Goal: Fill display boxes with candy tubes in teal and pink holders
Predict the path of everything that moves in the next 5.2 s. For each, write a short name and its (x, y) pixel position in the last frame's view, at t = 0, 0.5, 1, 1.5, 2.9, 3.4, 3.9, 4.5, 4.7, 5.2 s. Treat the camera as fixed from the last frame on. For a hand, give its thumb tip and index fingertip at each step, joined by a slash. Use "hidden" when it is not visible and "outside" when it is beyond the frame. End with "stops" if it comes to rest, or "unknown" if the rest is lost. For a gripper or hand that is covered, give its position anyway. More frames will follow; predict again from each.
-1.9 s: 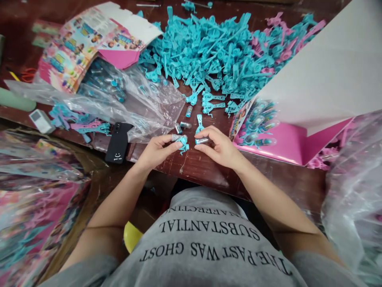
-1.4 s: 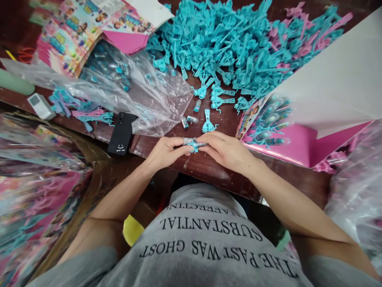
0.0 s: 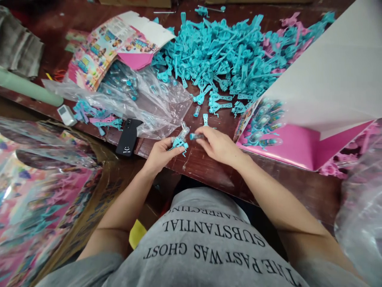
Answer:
teal plastic holder: (180, 144) (208, 152) (280, 157) (301, 116) hidden hidden hidden hidden hidden hidden
clear candy tube: (184, 132) (220, 146) (307, 151) (318, 116) hidden hidden hidden hidden hidden hidden
clear candy tube: (195, 136) (223, 158) (300, 172) hidden hidden hidden hidden hidden hidden hidden
left hand: (187, 148)/(183, 145) (214, 158)/(214, 151) (295, 175)/(285, 156) (297, 119)/(277, 120) (236, 104)/(234, 100) (310, 103)/(295, 106) (303, 105)/(290, 106) (294, 98)/(286, 105) (266, 87)/(263, 91) (184, 81)/(183, 86)
right hand: (197, 138)/(193, 134) (227, 152)/(223, 162) (377, 185)/(332, 147) (317, 119)/(309, 112) (292, 109)/(288, 105) (309, 104)/(311, 90) (308, 109)/(307, 105) (301, 109)/(300, 103) (315, 119)/(327, 103) (194, 113)/(188, 113)

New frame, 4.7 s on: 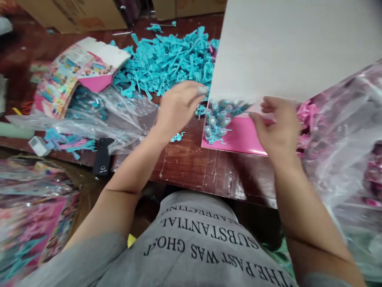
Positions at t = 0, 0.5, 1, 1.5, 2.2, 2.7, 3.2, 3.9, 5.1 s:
teal plastic holder: hidden hidden (163, 104) (148, 96) (177, 166) (209, 173) (212, 169) (216, 165) (219, 166)
clear candy tube: (155, 136) (155, 136) (155, 136) (169, 144) (204, 162) (219, 172) (222, 165) (223, 156) (232, 159)
clear candy tube: hidden hidden hidden hidden (223, 168) (237, 178) (250, 188) (250, 170) (237, 170)
left hand: (201, 96)/(205, 97) (140, 98)/(143, 101) (155, 107)/(164, 102) (154, 108)/(152, 100) (176, 169)/(185, 162) (209, 177)/(206, 180) (215, 174)/(213, 177) (225, 175)/(217, 166) (227, 174)/(223, 165)
right hand: (251, 115)/(256, 100) (160, 123)/(157, 124) (161, 117)/(159, 116) (153, 142)/(147, 132) (202, 166)/(206, 158) (220, 178)/(213, 170) (237, 169)/(228, 166) (245, 174)/(242, 156) (235, 175)/(240, 164)

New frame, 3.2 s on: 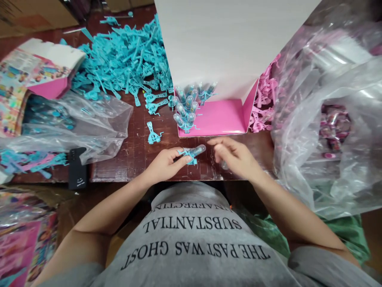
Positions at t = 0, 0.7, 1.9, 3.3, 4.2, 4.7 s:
teal plastic holder: (190, 156) (193, 152) (196, 151) (203, 101) (202, 99) hidden
clear candy tube: (199, 150) (198, 142) (207, 143) (211, 95) hidden hidden
clear candy tube: (224, 165) (221, 149) (211, 151) hidden hidden hidden
left hand: (192, 159)/(192, 164) (202, 159)/(195, 152) (204, 157)/(199, 150) (187, 113)/(186, 103) (188, 110)/(187, 109) (168, 107)/(168, 88)
right hand: (209, 149)/(205, 150) (220, 154)/(212, 136) (209, 156)/(214, 146) (206, 97)/(212, 95) (202, 101)/(209, 98) (198, 106)/(203, 101)

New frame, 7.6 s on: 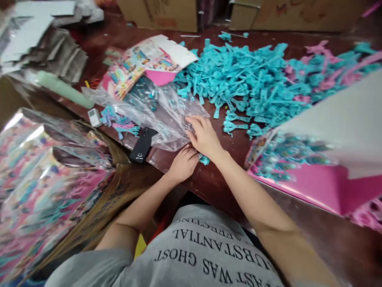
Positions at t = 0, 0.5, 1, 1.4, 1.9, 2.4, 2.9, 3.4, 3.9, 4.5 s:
teal plastic holder: (204, 160) (146, 85) (186, 108) (208, 118) (189, 155) (206, 175) (206, 178) (196, 173) (218, 186) (250, 205)
clear candy tube: hidden hidden hidden hidden (220, 154) (215, 177) (215, 179) (203, 161) (226, 174) (261, 198)
clear candy tube: hidden hidden hidden hidden (222, 160) (222, 160) (222, 160) (226, 174) (232, 190) (258, 213)
clear plastic bag of teal candy tubes: (155, 108) (149, 114) (153, 105) stops
left hand: (193, 159)/(198, 159) (148, 87)/(150, 89) (184, 117)/(187, 119) (210, 125)/(214, 122) (188, 156)/(192, 157) (204, 177)/(206, 177) (204, 179)/(208, 176) (201, 177)/(200, 171) (225, 193)/(220, 186) (252, 211)/(247, 202)
right hand: (187, 132)/(183, 120) (168, 110)/(163, 104) (199, 122)/(196, 119) (224, 150)/(225, 137) (218, 158)/(237, 137) (206, 180)/(208, 172) (208, 183)/(213, 178) (222, 166)/(216, 161) (231, 195)/(230, 183) (264, 216)/(254, 211)

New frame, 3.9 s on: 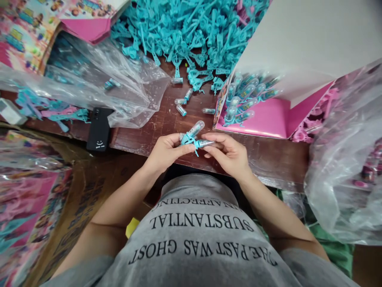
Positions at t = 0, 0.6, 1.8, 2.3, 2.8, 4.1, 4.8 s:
teal plastic holder: (189, 141) (216, 148) (260, 97) hidden hidden hidden hidden
teal plastic holder: hidden hidden hidden hidden (196, 72) (179, 40) (184, 144)
clear candy tube: (196, 129) (231, 141) hidden hidden hidden hidden hidden
clear candy tube: (205, 143) (230, 155) hidden hidden hidden hidden hidden
clear candy tube: (181, 111) (181, 111) (181, 111) (181, 111) hidden (181, 112) (211, 136)
clear candy tube: (181, 101) (181, 101) (181, 101) (181, 101) hidden (179, 103) (195, 136)
left hand: (198, 147)/(194, 145) (224, 155)/(220, 150) (275, 92)/(261, 94) (225, 38)/(209, 68) (188, 63)/(192, 64) (184, 52)/(185, 49) (183, 142)/(185, 145)
right hand: (205, 148)/(202, 137) (235, 153)/(227, 155) (252, 109)/(264, 109) (261, 95)/(259, 95) (195, 111)/(184, 102) (178, 116)/(183, 110) (190, 137)/(186, 130)

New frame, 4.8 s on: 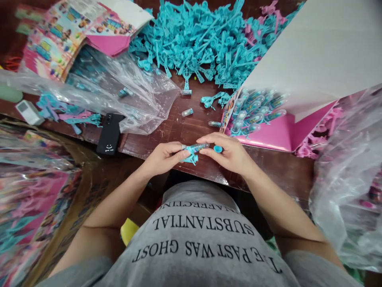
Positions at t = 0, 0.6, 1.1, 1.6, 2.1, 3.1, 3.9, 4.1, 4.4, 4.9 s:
teal plastic holder: (191, 155) (213, 166) (234, 167) (249, 169) (250, 169) hidden hidden hidden hidden hidden
teal plastic holder: (208, 101) (208, 101) (208, 101) (208, 101) (208, 101) (208, 101) (176, 109) (167, 136) (170, 142) (211, 163)
clear candy tube: (218, 149) (239, 170) (265, 182) (281, 181) hidden hidden hidden hidden hidden hidden
clear candy tube: (202, 147) (236, 157) (259, 164) (282, 167) (291, 175) hidden hidden hidden hidden hidden
clear candy tube: (187, 112) (187, 112) (187, 112) (187, 112) (187, 112) (187, 112) (187, 112) (185, 112) (187, 122) (224, 160)
left hand: (191, 153)/(192, 155) (214, 170)/(213, 170) (244, 178)/(238, 172) (260, 179)/(252, 174) (262, 175)/(265, 166) (224, 88)/(221, 87) (171, 109)/(166, 107) (162, 141)/(160, 141) (168, 146)/(173, 142) (215, 166)/(215, 167)
right hand: (198, 149)/(194, 142) (220, 165)/(220, 172) (255, 183)/(248, 173) (266, 183)/(266, 175) (276, 184)/(265, 165) (260, 132)/(265, 131) (206, 126)/(199, 117) (192, 117)/(186, 111) (186, 126)/(185, 122) (226, 162)/(216, 155)

